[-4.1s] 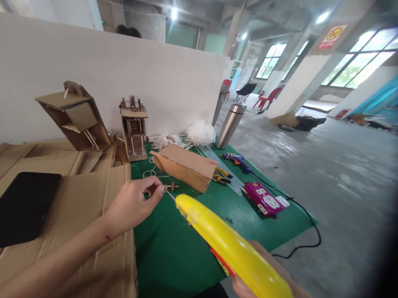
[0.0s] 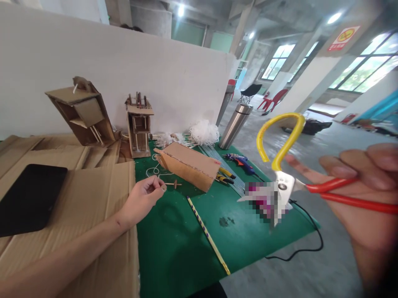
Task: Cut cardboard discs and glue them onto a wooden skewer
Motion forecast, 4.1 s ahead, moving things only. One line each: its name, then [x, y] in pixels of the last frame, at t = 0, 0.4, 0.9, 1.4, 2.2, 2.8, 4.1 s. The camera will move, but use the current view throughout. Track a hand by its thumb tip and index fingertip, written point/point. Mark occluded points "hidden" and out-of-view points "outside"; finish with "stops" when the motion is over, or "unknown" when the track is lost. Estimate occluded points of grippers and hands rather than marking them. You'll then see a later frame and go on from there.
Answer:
scissors with yellow and red handles: hidden hidden [249, 214] [250, 218] [235, 218] [242, 216] [241, 212]
left hand: [164, 189]/[155, 194] [162, 188]/[152, 193] [163, 192]/[151, 195] [163, 192]/[152, 197] [164, 194]/[153, 198] [169, 187]/[163, 192] [157, 175]/[155, 177]

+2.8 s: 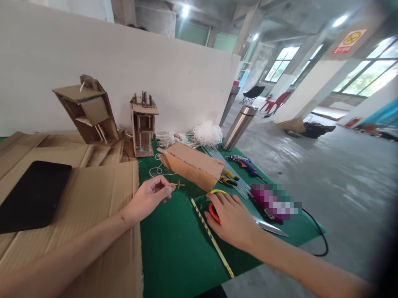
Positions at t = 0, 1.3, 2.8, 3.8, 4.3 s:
left hand: [174, 187]/[167, 192] [161, 174]/[159, 177] [162, 177]/[164, 176] stops
right hand: [208, 210]/[207, 198] [178, 188]/[182, 196] [180, 186]/[178, 193] [180, 189]/[179, 195] [177, 188]/[182, 198]

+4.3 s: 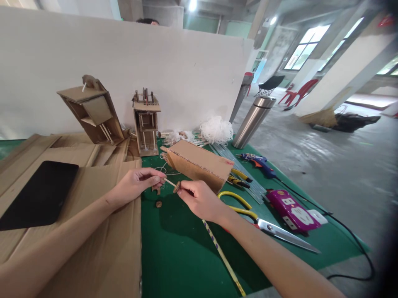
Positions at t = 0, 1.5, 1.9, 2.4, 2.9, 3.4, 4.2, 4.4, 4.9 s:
left hand: [164, 178]/[165, 179] [168, 179]/[167, 183] [168, 182]/[170, 182] [167, 181]/[168, 180] [169, 191]/[169, 192] [168, 194]/[169, 196] [171, 191]/[170, 191] [173, 191]/[170, 187] [177, 196]/[176, 186]
right hand: [179, 190]/[184, 201] [182, 193]/[185, 200] [177, 193]/[184, 203] [182, 189]/[182, 197] [181, 194]/[180, 201] [180, 196]/[181, 205] [180, 188]/[177, 196] [180, 188]/[176, 198] [178, 191]/[170, 200]

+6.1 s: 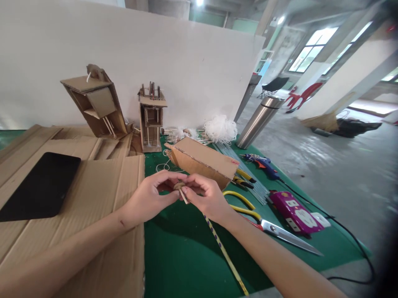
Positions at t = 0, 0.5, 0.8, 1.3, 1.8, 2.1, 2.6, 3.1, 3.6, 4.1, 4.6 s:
wooden skewer with cardboard discs: [182, 190] [180, 190] [179, 190] [180, 185] [181, 184] [184, 179] [181, 182] [183, 180] [179, 177] stops
small cardboard disc: [163, 201] [163, 201] [163, 201] [163, 201] [169, 197] [172, 194] [176, 192] [175, 183] [166, 172] stops
left hand: [182, 191]/[187, 178] [181, 191]/[185, 180] [179, 188]/[181, 183] [171, 189]/[170, 183] [163, 197]/[165, 198] [170, 191]/[175, 192] [175, 192]/[176, 191] [172, 184]/[177, 183] [164, 172]/[165, 170] [165, 174]/[166, 171] [167, 174]/[168, 170]
right hand: [181, 189]/[178, 188] [180, 191]/[180, 191] [180, 191]/[177, 191] [182, 186]/[182, 186] [183, 184]/[187, 183] [185, 180]/[188, 180] [182, 183]/[185, 184] [185, 181]/[189, 181] [183, 183]/[186, 182] [186, 180]/[187, 182] [188, 180]/[186, 184]

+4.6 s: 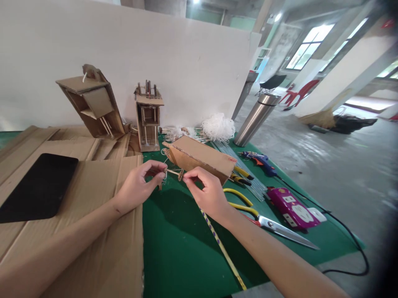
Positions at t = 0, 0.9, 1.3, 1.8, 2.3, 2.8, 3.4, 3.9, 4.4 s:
wooden skewer with cardboard discs: [178, 175] [176, 180] [175, 179] [175, 182] [176, 184] [175, 189] [176, 191] [175, 195] [173, 183]
small cardboard disc: [166, 172] [174, 180] [173, 179] [174, 182] [175, 184] [174, 189] [175, 191] [174, 195] [175, 183]
left hand: [164, 173]/[165, 169] [169, 181]/[176, 178] [168, 182]/[170, 178] [169, 183]/[174, 181] [170, 184]/[177, 182] [168, 189]/[173, 191] [170, 192]/[171, 196] [170, 194]/[173, 198] [171, 186]/[170, 185]
right hand: [185, 179]/[184, 183] [181, 178]/[179, 182] [180, 180]/[179, 181] [180, 186]/[179, 195] [180, 187]/[184, 198] [182, 190]/[189, 200] [183, 191]/[188, 201] [184, 196]/[186, 205] [180, 187]/[177, 193]

